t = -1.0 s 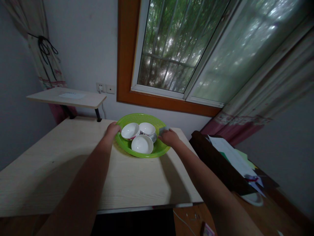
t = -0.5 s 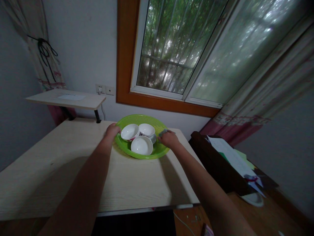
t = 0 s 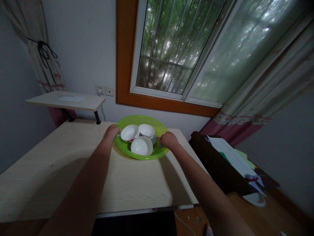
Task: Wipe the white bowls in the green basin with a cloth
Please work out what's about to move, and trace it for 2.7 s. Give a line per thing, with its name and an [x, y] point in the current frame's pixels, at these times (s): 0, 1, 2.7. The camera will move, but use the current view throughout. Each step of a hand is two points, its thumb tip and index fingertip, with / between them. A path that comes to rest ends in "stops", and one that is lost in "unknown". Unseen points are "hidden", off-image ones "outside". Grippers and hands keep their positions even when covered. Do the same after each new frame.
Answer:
small gray cloth: [163, 132] [164, 132] [165, 142]
right hand: [157, 138]/[163, 140] [158, 139]/[161, 139] [155, 145]/[163, 152]

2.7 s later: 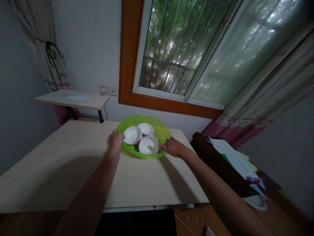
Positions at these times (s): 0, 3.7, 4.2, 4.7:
small gray cloth: [167, 142] [167, 137] [165, 134] [165, 134]
left hand: [124, 136]/[123, 131] [124, 137]/[122, 133] [123, 132]/[123, 127] [128, 145]/[122, 139]
right hand: [157, 144]/[165, 152] [160, 143]/[166, 149] [161, 140]/[164, 146] [160, 140]/[164, 145]

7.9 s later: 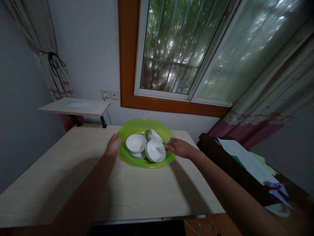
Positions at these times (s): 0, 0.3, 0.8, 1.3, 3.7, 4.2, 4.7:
small gray cloth: [170, 142] [169, 140] [168, 137] [169, 142] [165, 132] [167, 135] [170, 139]

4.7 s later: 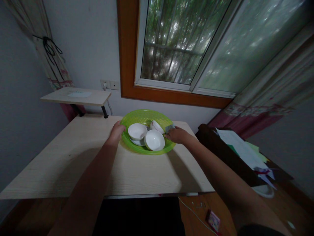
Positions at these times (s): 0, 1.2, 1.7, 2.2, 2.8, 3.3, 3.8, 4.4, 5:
small gray cloth: [169, 128] [168, 141] [169, 128] [169, 126] [173, 129] [154, 146] [162, 142] [170, 138] [165, 149]
right hand: [164, 137]/[169, 140] [165, 139]/[169, 144] [168, 133]/[168, 137] [169, 132]/[169, 137] [167, 135]/[172, 138] [156, 145]/[163, 151] unknown

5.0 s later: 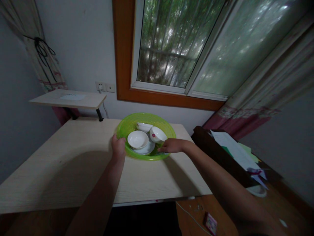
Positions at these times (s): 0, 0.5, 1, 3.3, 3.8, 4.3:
small gray cloth: [161, 152] [169, 145] [164, 126] [153, 155] [154, 157] [131, 151]
right hand: [158, 150]/[166, 154] [167, 140]/[171, 143] [167, 132]/[164, 133] [146, 149]/[146, 155] [146, 150]/[153, 159] [127, 148]/[124, 150]

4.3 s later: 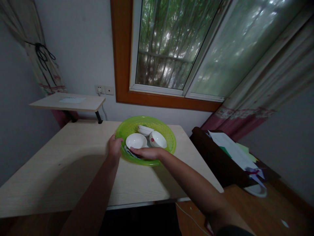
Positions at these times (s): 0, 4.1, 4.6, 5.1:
green plastic basin: [145, 140] [140, 148] stops
small gray cloth: [130, 152] [134, 128] [138, 124] [135, 131]
white bowl with red pattern: [145, 130] hidden [136, 129] hidden
right hand: [126, 149]/[123, 152] [129, 146]/[128, 135] [128, 144]/[132, 129] [129, 145]/[134, 138]

